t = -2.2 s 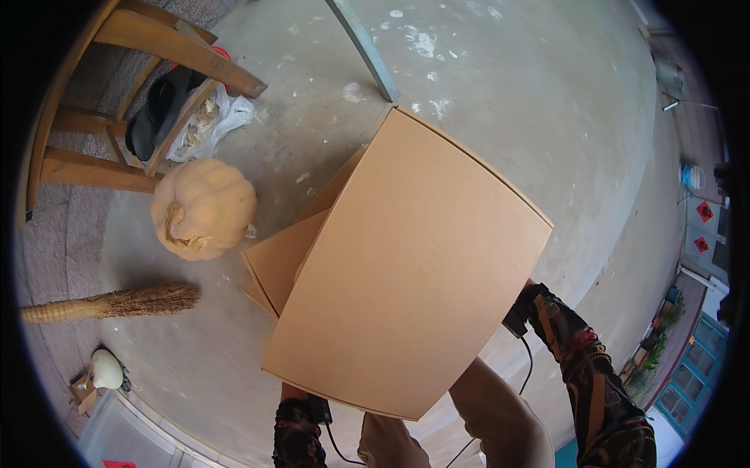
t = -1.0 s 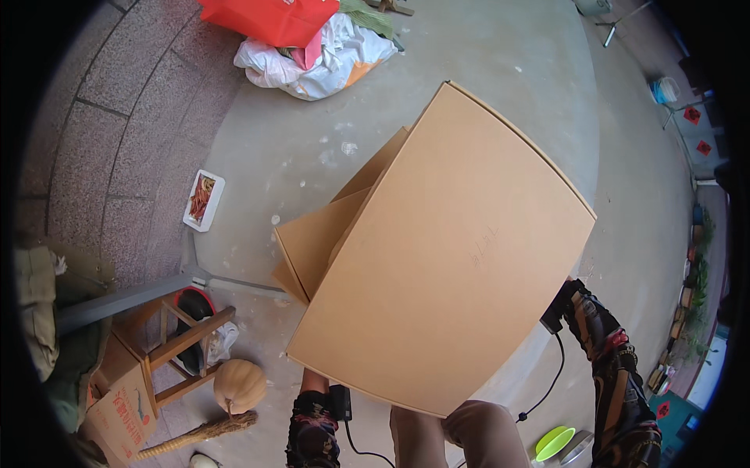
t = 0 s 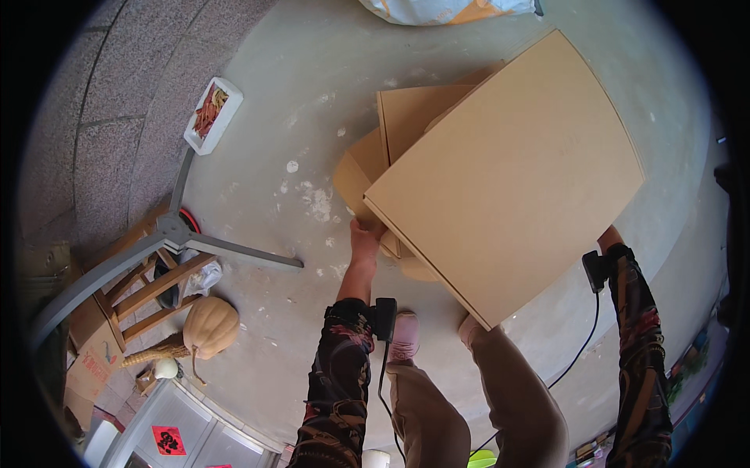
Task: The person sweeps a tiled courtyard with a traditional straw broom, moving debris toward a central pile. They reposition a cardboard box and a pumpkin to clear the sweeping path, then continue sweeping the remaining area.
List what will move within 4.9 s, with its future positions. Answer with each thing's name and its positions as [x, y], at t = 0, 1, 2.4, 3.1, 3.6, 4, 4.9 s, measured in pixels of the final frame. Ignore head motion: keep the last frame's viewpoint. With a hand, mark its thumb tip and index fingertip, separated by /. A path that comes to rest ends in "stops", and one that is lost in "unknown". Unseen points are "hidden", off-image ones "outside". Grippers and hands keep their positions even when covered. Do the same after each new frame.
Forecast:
stack of brown cardboard boxes: [492, 181] [492, 162] stops
straw broom: [158, 350] [158, 350] [162, 365] outside [297, 467] [282, 383] [356, 356]
left hand: [386, 219]/[370, 212] [253, 437]/[244, 429] [133, 371]/[132, 368] outside outside outside outside

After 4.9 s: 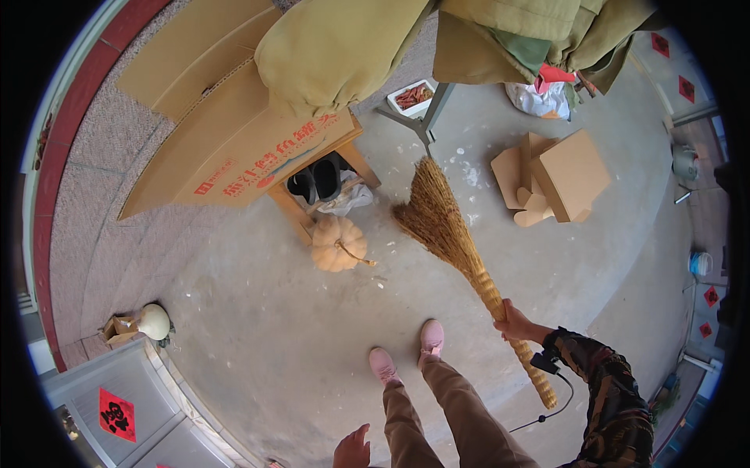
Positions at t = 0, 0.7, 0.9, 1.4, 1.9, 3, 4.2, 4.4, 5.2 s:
straw broom: [475, 269] [457, 292] [501, 323] [509, 263] [511, 283] [449, 250] [449, 319] [435, 277] [438, 348]
left hand: [370, 444]/[368, 428] [353, 450]/[350, 434] [351, 449]/[349, 433] [349, 442]/[348, 427] [357, 436]/[355, 420] [295, 431]/[294, 415] [284, 415]/[286, 400] [279, 411]/[282, 395] [286, 407]/[291, 392]
right hand: [495, 324]/[500, 308] [463, 339]/[468, 330] [505, 376]/[507, 366] [500, 304]/[506, 297] [510, 344]/[512, 327] [462, 325]/[477, 302] [452, 397]/[467, 378] [441, 345]/[454, 324] [429, 399]/[437, 393]

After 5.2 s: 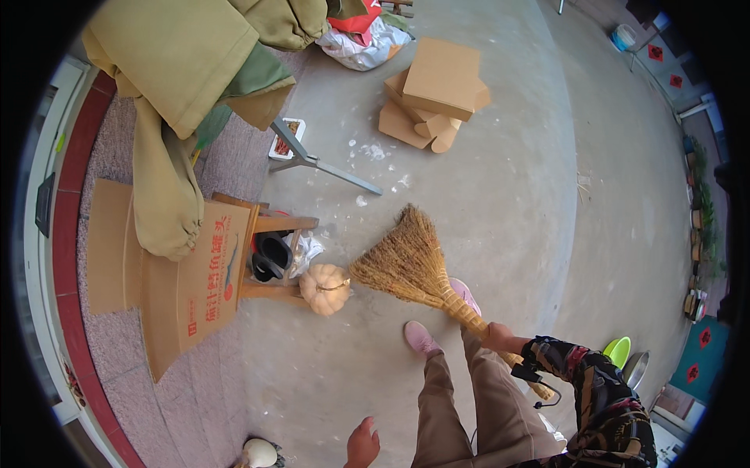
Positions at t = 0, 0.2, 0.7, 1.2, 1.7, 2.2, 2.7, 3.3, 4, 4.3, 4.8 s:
straw broom: [448, 301] [440, 317] [416, 309] [502, 264] [519, 260] [579, 230] [615, 206] [603, 192] [505, 270] [463, 290] [430, 292]
left hand: [378, 433]/[372, 419] [373, 441]/[367, 428] [381, 434]/[377, 420] [393, 430]/[390, 414] [423, 411]/[420, 394] [424, 405]/[423, 387] [454, 390]/[453, 373] [451, 407]/[446, 391] [372, 337]/[360, 326] [345, 304]/[331, 284] [332, 328]/[330, 327]
right hand: [484, 342]/[488, 332] [485, 376]/[487, 375] [464, 392]/[462, 378] [553, 306]/[539, 306] [555, 344]/[541, 329] [614, 272]/[603, 272] [632, 263]/[624, 250] [627, 223]/[619, 221] [553, 348]/[548, 312] [494, 376]/[492, 368] [454, 405]/[459, 388]

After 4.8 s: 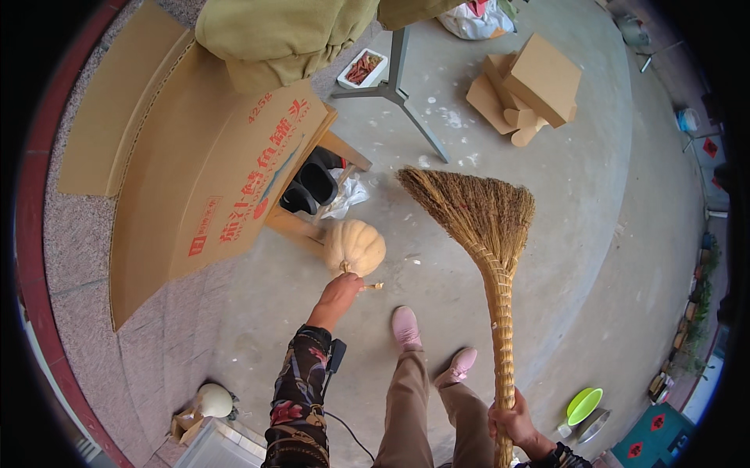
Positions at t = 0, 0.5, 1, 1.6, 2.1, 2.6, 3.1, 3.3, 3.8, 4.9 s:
straw broom: [498, 281] [439, 320] [408, 307] [411, 360] [423, 347] [415, 329] [495, 345] [497, 342] [485, 353] [462, 356]
tan pumpkin with long stem: [354, 248] [341, 337] [316, 393] [276, 375] [283, 366] [315, 335] [346, 277] [354, 244] [359, 220] [356, 218]
left hand: [359, 289]/[357, 287] [331, 372]/[331, 370] [304, 420]/[305, 417] [268, 408]/[270, 408] [272, 394]/[272, 395] [299, 366]/[299, 366] [328, 295]/[327, 296] [337, 261]/[336, 264] [343, 224]/[343, 228] [335, 212]/[335, 218]
right hand: [492, 411]/[498, 394] [450, 419]/[457, 405] [412, 397]/[420, 384] [418, 459]/[428, 446] [416, 448]/[427, 436] [421, 430]/[430, 419] [481, 453]/[489, 437] [483, 451]/[490, 436] [472, 462]/[477, 448] [457, 465]/[464, 451]

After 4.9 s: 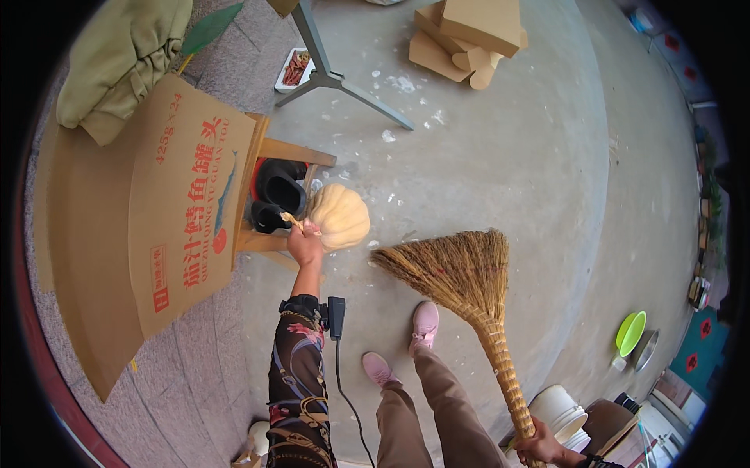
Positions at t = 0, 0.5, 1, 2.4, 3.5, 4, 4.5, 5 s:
straw broom: [490, 328] [487, 325] [477, 329] [472, 332] [460, 330] [463, 332] [463, 334] [464, 339]
small white plastic bag of scraps: [315, 187] hidden hidden [284, 226] [284, 267] [309, 291] [316, 286] [323, 309]
left hand: [310, 218]/[313, 224] [341, 206]/[339, 212] [354, 220]/[339, 200] [283, 252]/[280, 234] [303, 288]/[280, 278] [296, 300]/[300, 281] [305, 283]/[311, 268] [310, 266]/[312, 258]
right hand: [514, 446]/[519, 429] [515, 448]/[519, 430] [506, 453]/[511, 435] [459, 453]/[467, 441] [450, 440]/[460, 427] stops

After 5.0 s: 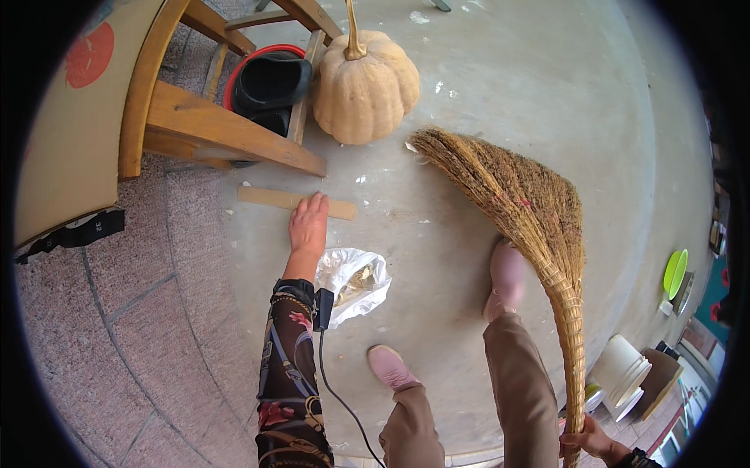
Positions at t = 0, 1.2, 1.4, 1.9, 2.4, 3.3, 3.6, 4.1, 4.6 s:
straw broom: [564, 296] [583, 302] [592, 315] [555, 391] outside outside [282, 456] outside outside
small white plastic bag of scraps: [350, 282] [343, 279] [339, 292] [311, 377] outside outside outside outside outside
narrow cardboard strip: [295, 202] [288, 333] [285, 355] [254, 453] outside outside outside outside outside
left hand: [322, 217]/[324, 204] [332, 312]/[327, 309] [328, 322]/[327, 323] [306, 404]/[297, 405] outside outside stops
right hand: [562, 440]/[569, 426] [578, 451]/[586, 433] [577, 462]/[586, 443] outside outside outside outside outside outside

